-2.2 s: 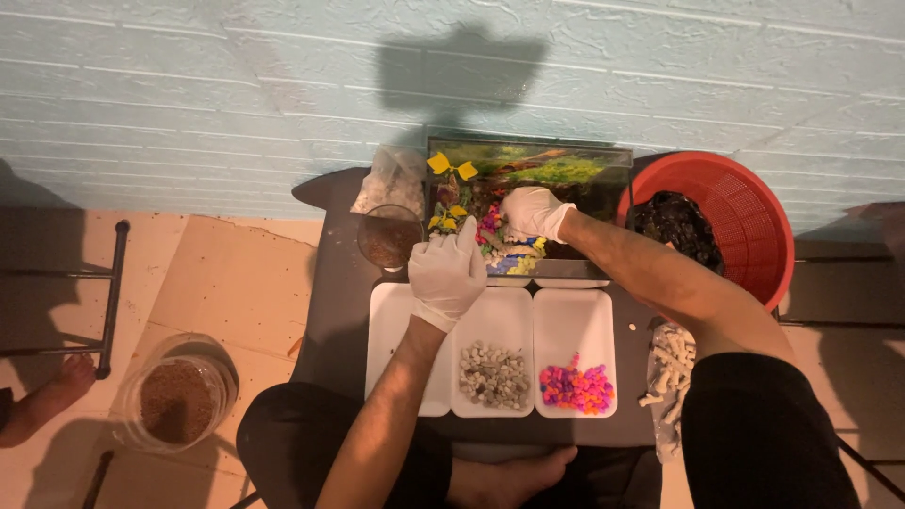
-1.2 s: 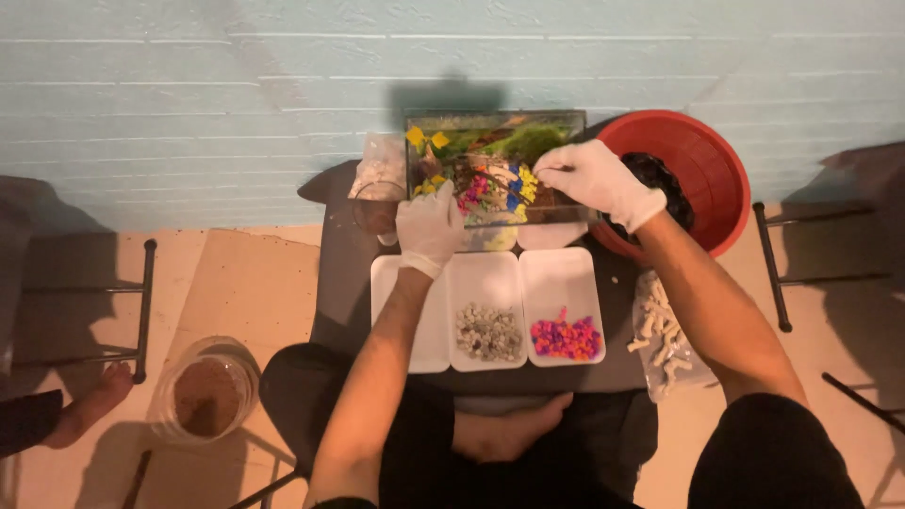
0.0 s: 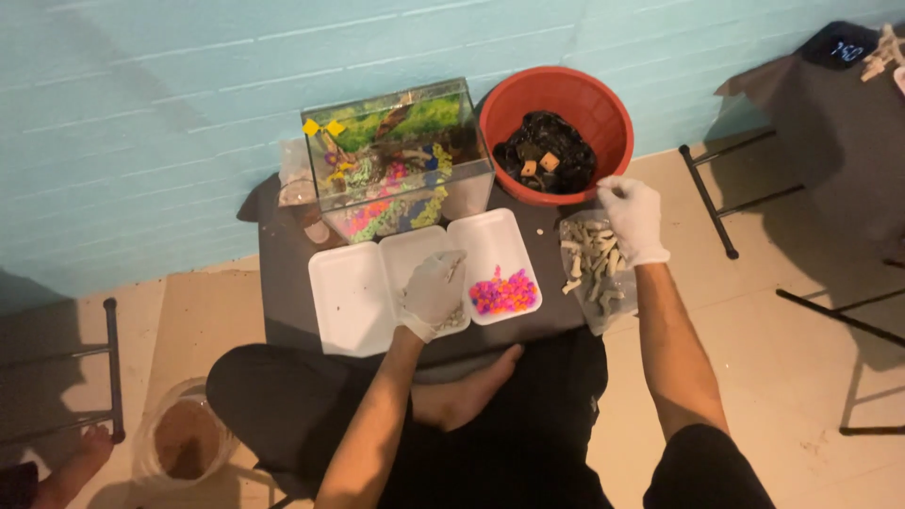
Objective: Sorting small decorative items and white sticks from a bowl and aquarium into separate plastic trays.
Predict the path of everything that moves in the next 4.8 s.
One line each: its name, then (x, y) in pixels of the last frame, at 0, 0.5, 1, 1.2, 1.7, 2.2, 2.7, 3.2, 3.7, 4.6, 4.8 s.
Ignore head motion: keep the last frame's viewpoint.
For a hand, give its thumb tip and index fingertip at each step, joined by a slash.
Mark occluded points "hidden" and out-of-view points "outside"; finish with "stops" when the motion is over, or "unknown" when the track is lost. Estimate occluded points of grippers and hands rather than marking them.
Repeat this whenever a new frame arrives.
small white coral stick: hidden hidden hidden hidden (404, 297) (409, 301) (411, 265) (387, 187) (396, 183) hidden hidden
left hand: (464, 264)/(465, 255) (424, 276)/(427, 269) (405, 286)/(405, 279) (398, 286)/(399, 279) (410, 292)/(413, 286) (418, 294)/(416, 287) (418, 257)/(420, 249) (387, 181)/(394, 160) (401, 176)/(397, 154) (293, 202)/(295, 185) (260, 219)/(265, 204)
right hand: (600, 187)/(599, 180) (564, 209)/(562, 201) (537, 247)/(534, 243) (531, 251)/(529, 246) (601, 258)/(604, 246) (588, 256)/(594, 251) (587, 258)/(595, 253) (568, 180)/(565, 174) (545, 195)/(547, 192) (450, 151)/(439, 129) (436, 153)/(428, 148)

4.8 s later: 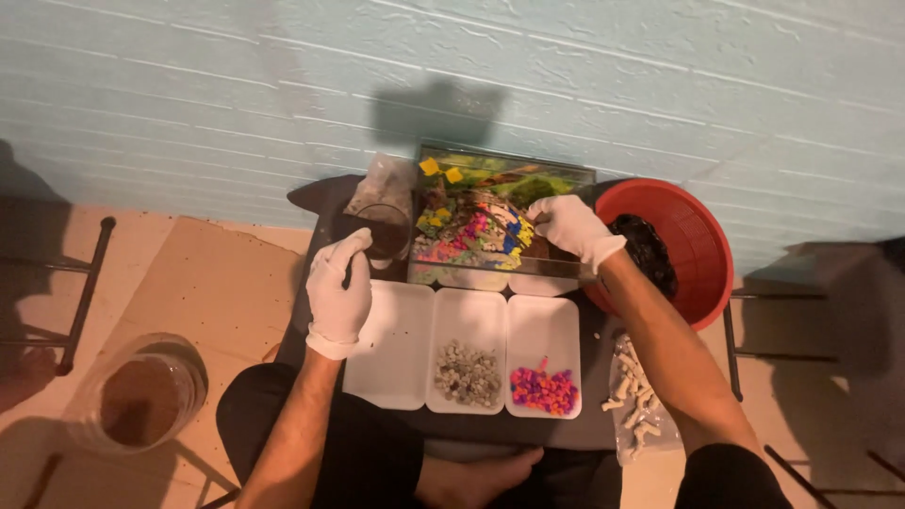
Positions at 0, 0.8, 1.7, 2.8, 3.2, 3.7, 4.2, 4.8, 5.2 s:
small white coral stick: hidden hidden hidden hidden hidden hidden hidden (469, 365) (497, 392)
left hand: (357, 254)/(369, 242) (337, 259)/(338, 246) (340, 258)/(337, 239) (349, 261)/(349, 242) (350, 262)/(351, 243) (349, 261)/(350, 243) (388, 289)/(394, 277) (484, 354)/(490, 348) (510, 389)/(514, 382)
right hand: (536, 228)/(528, 219) (511, 235)/(510, 232) (510, 229)/(511, 228) (517, 220)/(514, 221) (514, 220)/(512, 222) (535, 212)/(534, 211) (590, 264)/(588, 253) (651, 383)/(653, 377) (661, 411)/(663, 404)

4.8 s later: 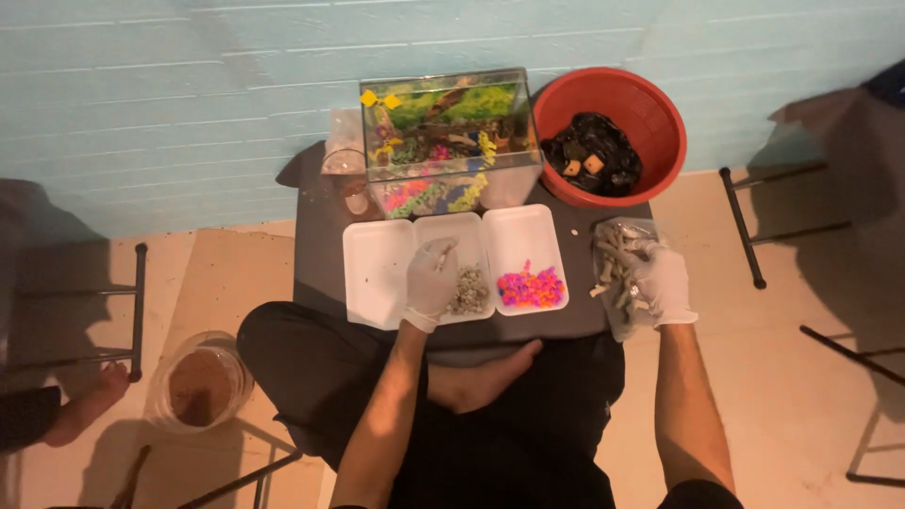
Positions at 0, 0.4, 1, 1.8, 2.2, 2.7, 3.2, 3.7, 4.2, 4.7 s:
small white coral stick: (441, 262) (472, 281) (485, 293) (520, 259) (487, 241) (447, 197) (391, 156) hidden hidden hidden
curved white coral piece: hidden hidden (636, 305) (552, 267) (506, 254) (470, 213) (445, 145) hidden hidden hidden
left hand: (453, 249)/(457, 242) (482, 276)/(487, 270) (495, 288)/(500, 278) (538, 257)/(535, 243) (497, 247)/(502, 243) (455, 202)/(452, 190) (399, 154)/(396, 142) (395, 140)/(393, 124) (379, 139)/(376, 120) (371, 137)/(370, 118)
right hand: (622, 252)/(625, 247) (646, 282)/(650, 278) (630, 304)/(633, 295) (542, 275)/(543, 242) (501, 262)/(499, 228) (459, 223)/(460, 200) (462, 157)/(457, 153) (435, 166)/(440, 168) (429, 176)/(435, 177) (438, 187)/(442, 185)

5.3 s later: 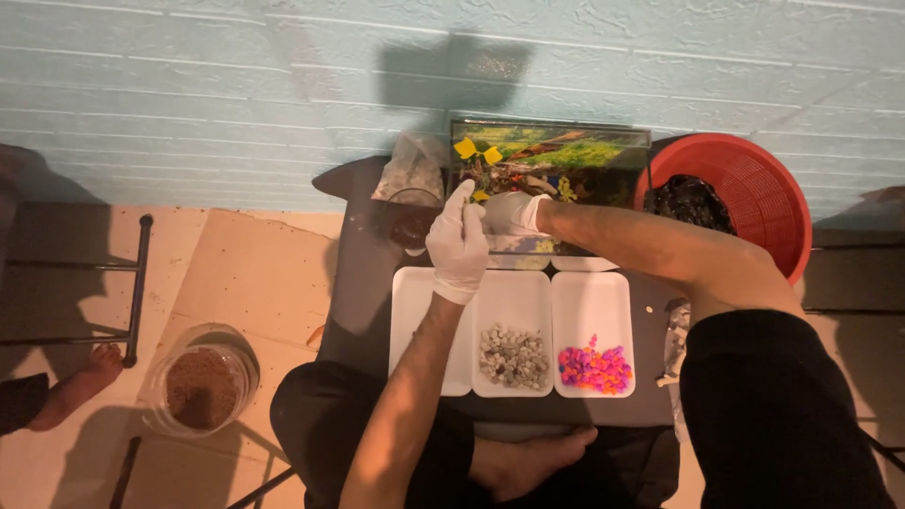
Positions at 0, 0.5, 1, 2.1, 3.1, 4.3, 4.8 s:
left hand: (467, 206)/(470, 185) (467, 206)/(471, 186) (456, 207)/(466, 180) (459, 211)/(468, 185) (477, 328)/(482, 324) (506, 360)/(511, 347) (506, 363)/(511, 349)
right hand: (486, 243)/(500, 232) (491, 240)/(496, 239) (471, 232)/(477, 226) (505, 233)/(496, 232) (735, 358)/(739, 356) (726, 374)/(724, 377) (702, 362)/(707, 358)

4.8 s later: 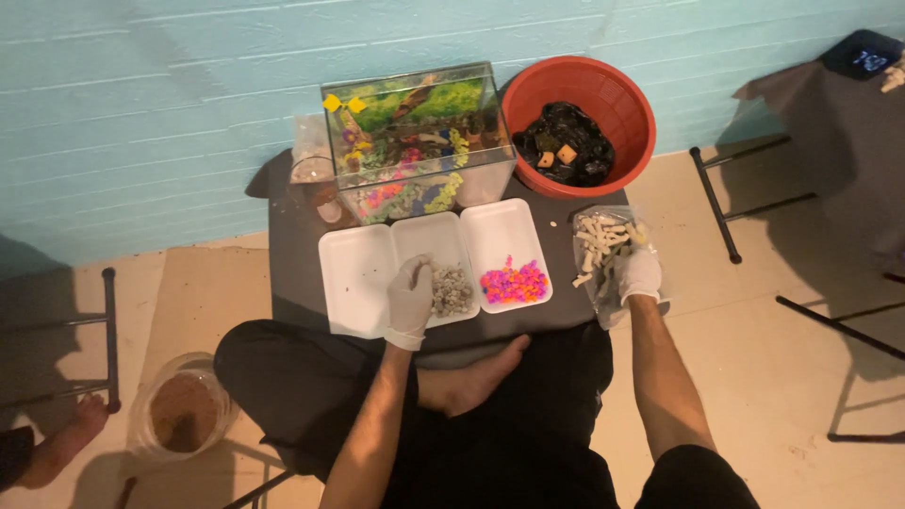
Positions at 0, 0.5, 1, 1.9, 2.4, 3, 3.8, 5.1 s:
thick white coral piece: hidden hidden (602, 247) (468, 238) (420, 119) hidden hidden hidden
left hand: (426, 268)/(429, 258) (422, 267)/(426, 255) (444, 264)/(450, 256) (458, 243)/(456, 230) (433, 248)/(434, 239) (425, 249)/(425, 239) (432, 252)/(435, 245) (435, 254)/(436, 252)
right hand: (616, 249)/(623, 247) (614, 256)/(622, 251) (589, 247)/(586, 238) (459, 263)/(454, 240) (425, 142)/(422, 126) (418, 169)/(423, 166) (419, 192)/(427, 185) (380, 169)/(389, 173)

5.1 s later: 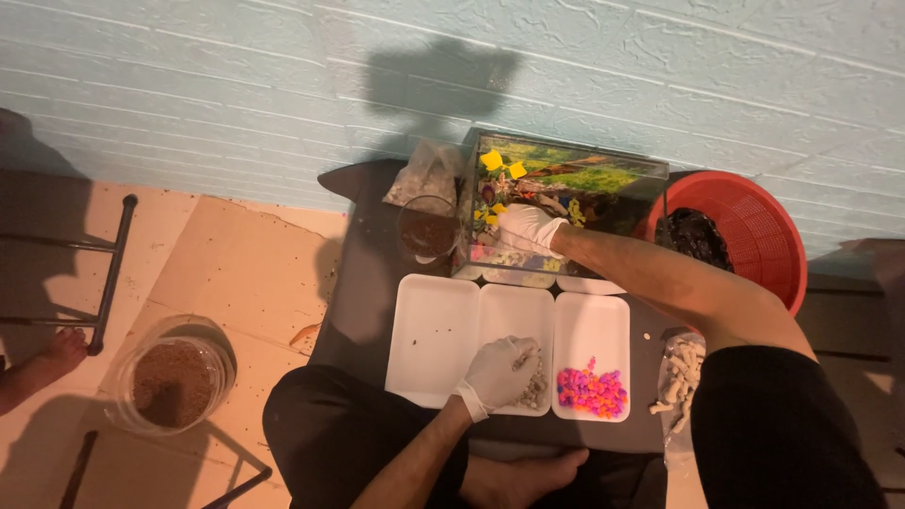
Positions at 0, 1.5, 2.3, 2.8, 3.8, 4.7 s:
left hand: (537, 361)/(535, 356) (537, 365)/(536, 356) (536, 362)/(533, 355) (532, 364)/(533, 350) (536, 381)/(541, 372) (539, 407)/(543, 396)
right hand: (491, 230)/(495, 233) (497, 223)/(503, 241) (506, 243)/(516, 241) (526, 235)/(519, 235) (717, 389)/(714, 375) (687, 393)/(692, 379)

